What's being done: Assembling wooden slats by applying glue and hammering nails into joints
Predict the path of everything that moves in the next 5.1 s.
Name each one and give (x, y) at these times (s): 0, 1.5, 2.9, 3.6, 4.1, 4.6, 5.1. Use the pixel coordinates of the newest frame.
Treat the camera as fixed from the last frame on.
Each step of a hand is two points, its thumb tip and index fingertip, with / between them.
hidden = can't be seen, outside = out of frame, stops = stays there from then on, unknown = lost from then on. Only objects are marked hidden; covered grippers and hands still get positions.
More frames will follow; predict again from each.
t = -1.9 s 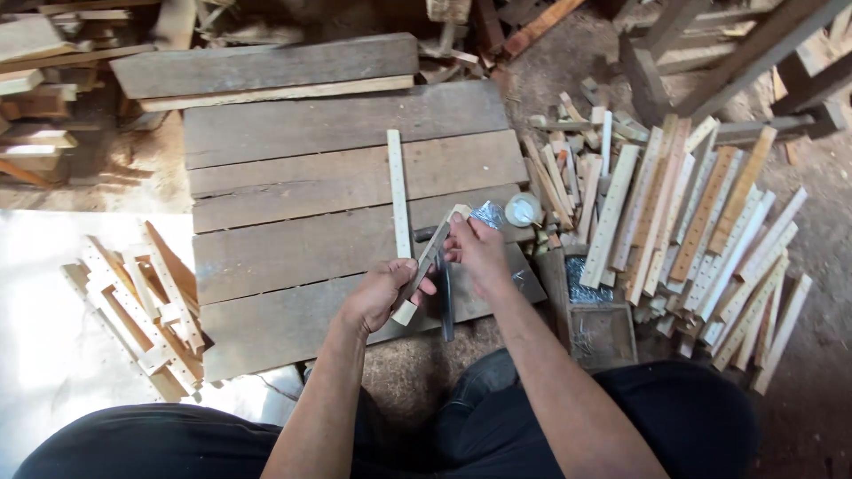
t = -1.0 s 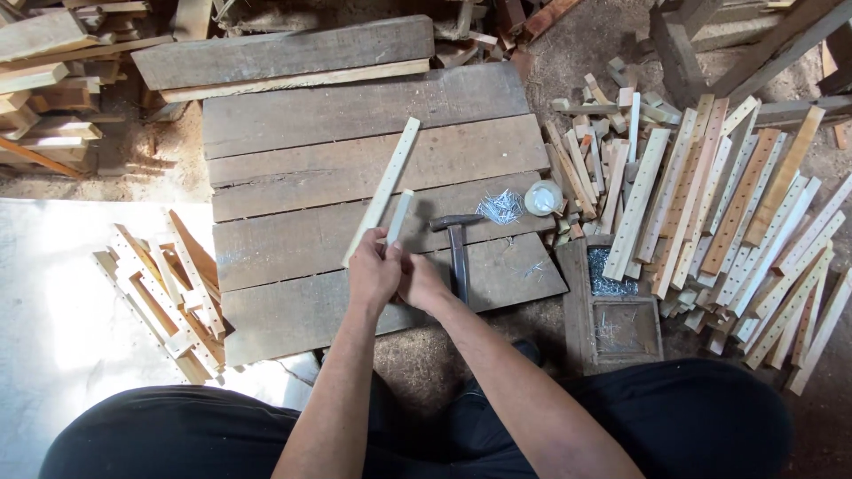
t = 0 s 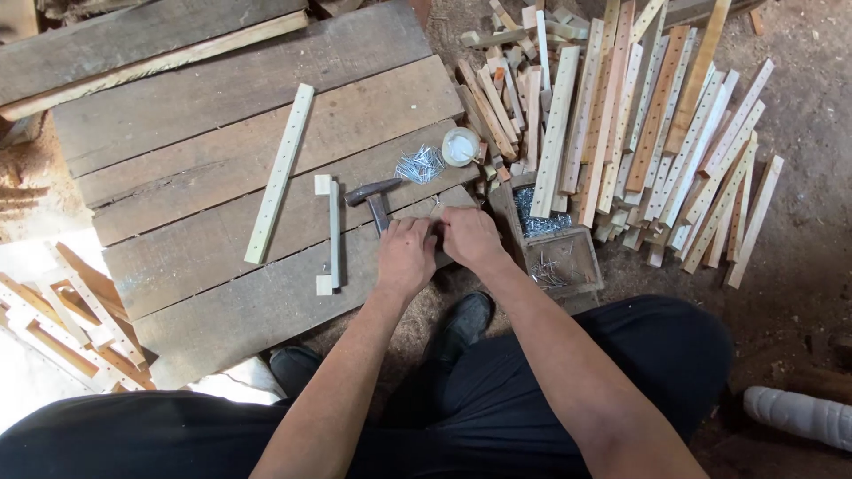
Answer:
short wooden slat with end blocks: (333, 234) (333, 234) (322, 251) (323, 249) (322, 247) (320, 248) (317, 253)
hammer: (381, 217) (381, 217) (351, 205) (350, 203) (361, 204) (360, 202) (387, 223)
left hand: (435, 240)/(431, 226) (330, 221)/(337, 222) (326, 204)/(328, 203) (325, 211)/(314, 188) (324, 210)/(312, 188) (325, 209)/(314, 189) (346, 209)/(321, 191)
right hand: (450, 225)/(451, 234) (354, 218)/(363, 200) (369, 230)/(355, 201) (355, 222)/(344, 204) (362, 225)/(359, 230) (359, 218)/(371, 228) (389, 216)/(390, 221)

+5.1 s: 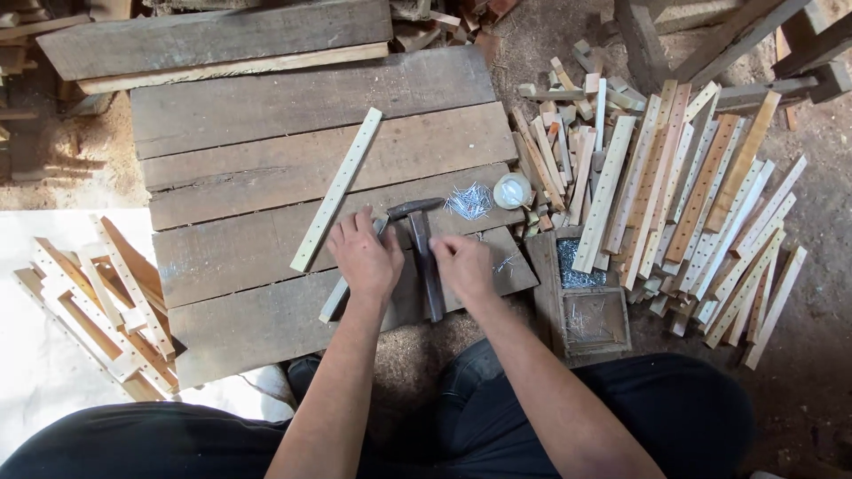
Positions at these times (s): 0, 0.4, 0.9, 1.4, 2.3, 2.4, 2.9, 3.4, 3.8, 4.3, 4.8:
hammer: (423, 250) (423, 250) (423, 250) (423, 250) (420, 220) (414, 224) (399, 245) (398, 243) (394, 241) (390, 244) (397, 247)
left hand: (391, 234)/(371, 212) (413, 240)/(406, 222) (406, 237)/(404, 220) (402, 237)/(404, 238) (374, 232)/(374, 230) (373, 234)/(375, 232) (372, 234)/(375, 230) (373, 237)/(373, 229) (371, 239)/(367, 225) stops
right hand: (431, 247)/(430, 252) (446, 215)/(443, 217) (450, 227)/(446, 211) (409, 239)/(407, 236) (417, 247)/(421, 245) (411, 252)/(412, 234) (413, 270)/(405, 240) stops

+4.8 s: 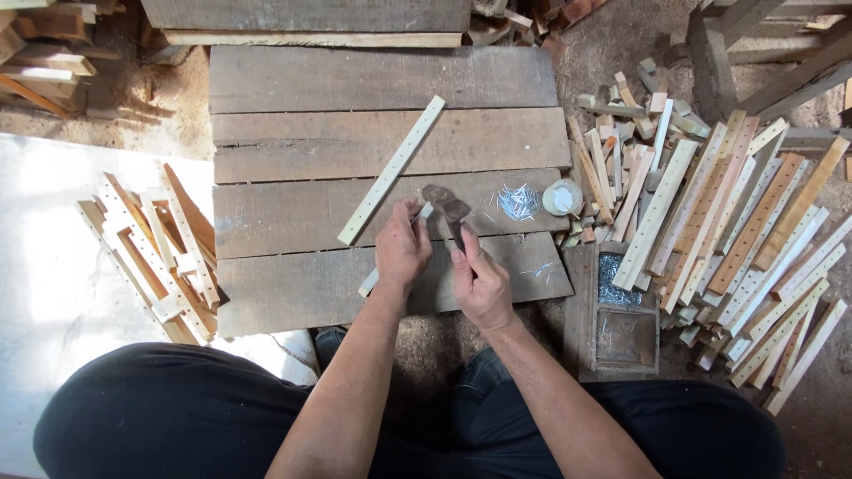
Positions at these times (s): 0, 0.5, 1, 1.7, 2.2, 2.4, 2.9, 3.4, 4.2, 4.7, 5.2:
short wooden slat with end blocks: (395, 249) (395, 248) (394, 250) (419, 217) (419, 218) (412, 213) (406, 220) stops
hammer: (455, 230) (442, 222) (443, 229) (480, 258) (480, 258) (480, 258) (480, 258) (480, 258) (479, 254) (502, 197) (478, 203)
left hand: (422, 222)/(416, 202) (421, 220)/(414, 201) (419, 220)/(413, 200) (404, 201)/(402, 205) (445, 218)/(448, 200) (439, 208)/(436, 191) (437, 210)/(423, 191) (461, 207)/(461, 206) (437, 191)/(441, 188) (441, 196)/(445, 192) (440, 197)/(442, 195)
right hand: (458, 252)/(463, 225) (451, 246)/(450, 216) (451, 253)/(451, 220) (453, 243)/(452, 236) (502, 211)/(502, 210) (493, 203)/(495, 199) (489, 202)/(487, 200) (469, 206)/(469, 202) (465, 256)/(465, 266) (492, 232)/(499, 207) (477, 233)/(478, 201)

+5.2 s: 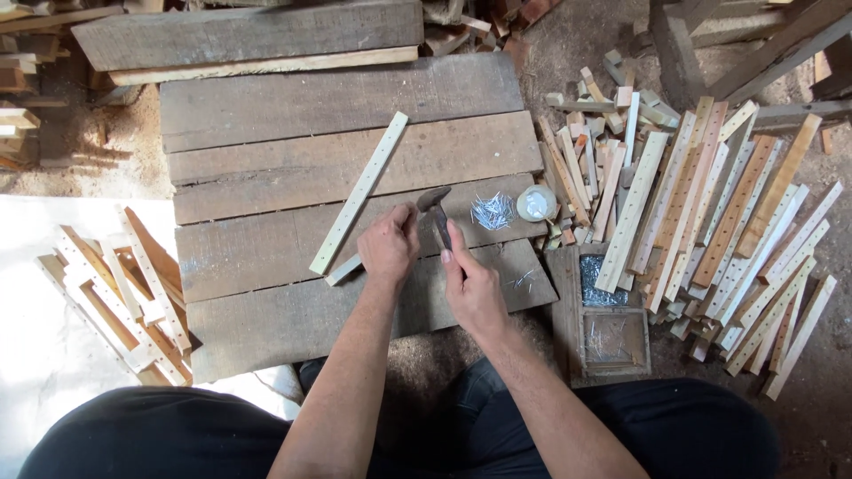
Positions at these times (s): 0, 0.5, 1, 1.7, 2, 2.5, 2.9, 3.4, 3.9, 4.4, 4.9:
hammer: (442, 229) (441, 224) (450, 221) (445, 219) (442, 220) (434, 226) (458, 239) (446, 249) stops
left hand: (412, 217)/(414, 215) (415, 219)/(414, 214) (416, 227)/(410, 214) (416, 229)/(410, 215) (414, 229)/(410, 216) (413, 229)/(409, 220) (418, 236)/(406, 224) (454, 240)/(452, 228) (498, 285)/(496, 284) (498, 280)/(497, 275) (457, 245)/(470, 251)
right hand: (447, 256)/(446, 223) (453, 255)/(452, 222) (457, 256)/(463, 225) (453, 249)/(456, 216) (445, 244)/(449, 209) (441, 254)/(440, 222) (457, 243)/(463, 225) (518, 274)/(518, 272) (520, 283)/(519, 282) (519, 280)/(519, 278) (460, 240)/(461, 236)

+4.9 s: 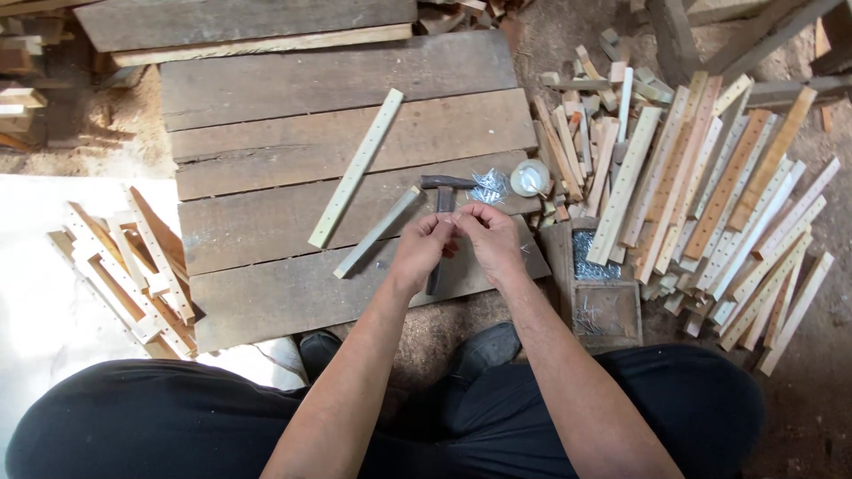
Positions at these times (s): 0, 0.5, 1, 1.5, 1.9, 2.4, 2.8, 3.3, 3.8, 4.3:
hammer: (442, 220) (442, 220) (442, 220) (446, 225) (458, 214) (434, 214) (434, 213) (435, 213) (433, 213) (426, 216)
left hand: (451, 219)/(464, 225) (435, 210)/(439, 222) (430, 213)/(431, 214) (404, 201)/(404, 200) (403, 205)/(405, 201) (408, 204)/(408, 204) (405, 205)/(408, 202) (405, 210)/(403, 187) (407, 214)/(400, 182) (405, 217)/(398, 185)
right hand: (454, 214)/(455, 209) (434, 216)/(435, 210) (435, 214)/(435, 213) (433, 244)/(449, 247) (451, 228)/(449, 245) (441, 236)/(441, 207) (443, 240)/(443, 209) (437, 235)/(435, 235) (437, 234)/(439, 239) (431, 231)/(440, 247)

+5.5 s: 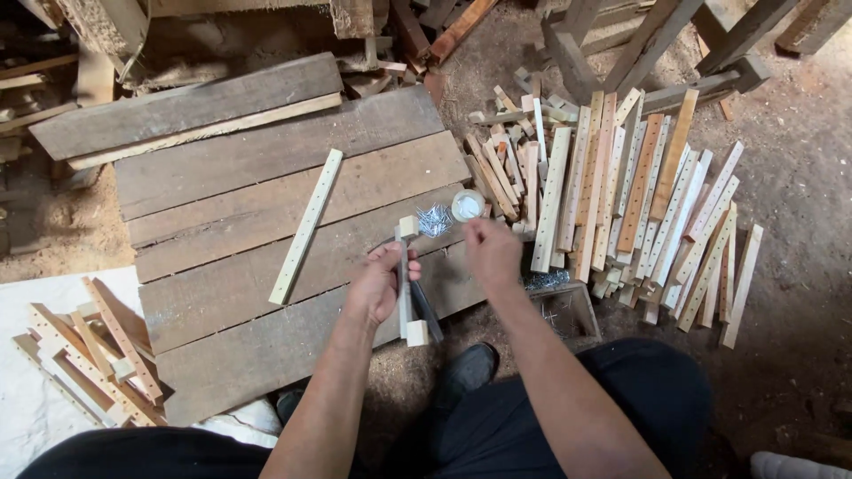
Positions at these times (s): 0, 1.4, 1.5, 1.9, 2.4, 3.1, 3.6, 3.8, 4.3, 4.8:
short wooden slat with end blocks: (406, 281) (422, 275) (420, 276) (419, 279) (395, 255) (393, 252) (395, 259) (401, 268) (414, 271) (416, 272)
thin glue applicator stick: (477, 217) (454, 225) (453, 229) (455, 221) (421, 313) (415, 313) (472, 225) (483, 201) (449, 219) (446, 230)
left hand: (401, 247)/(407, 247) (420, 236)/(436, 235) (419, 237)/(436, 234) (421, 238)/(436, 238) (384, 219)/(402, 213) (380, 219)/(398, 210) (385, 227)/(399, 221) (393, 233)/(409, 229) (414, 230)/(432, 228) (418, 233)/(434, 232)
right hand: (466, 228)/(467, 226) (470, 233)/(469, 233) (470, 238)/(467, 238) (473, 231)/(470, 231) (445, 317)/(445, 323) (440, 318)/(439, 322) (492, 239)/(492, 250) (496, 212)/(494, 218) (468, 229)/(464, 230) (468, 240)/(465, 246)

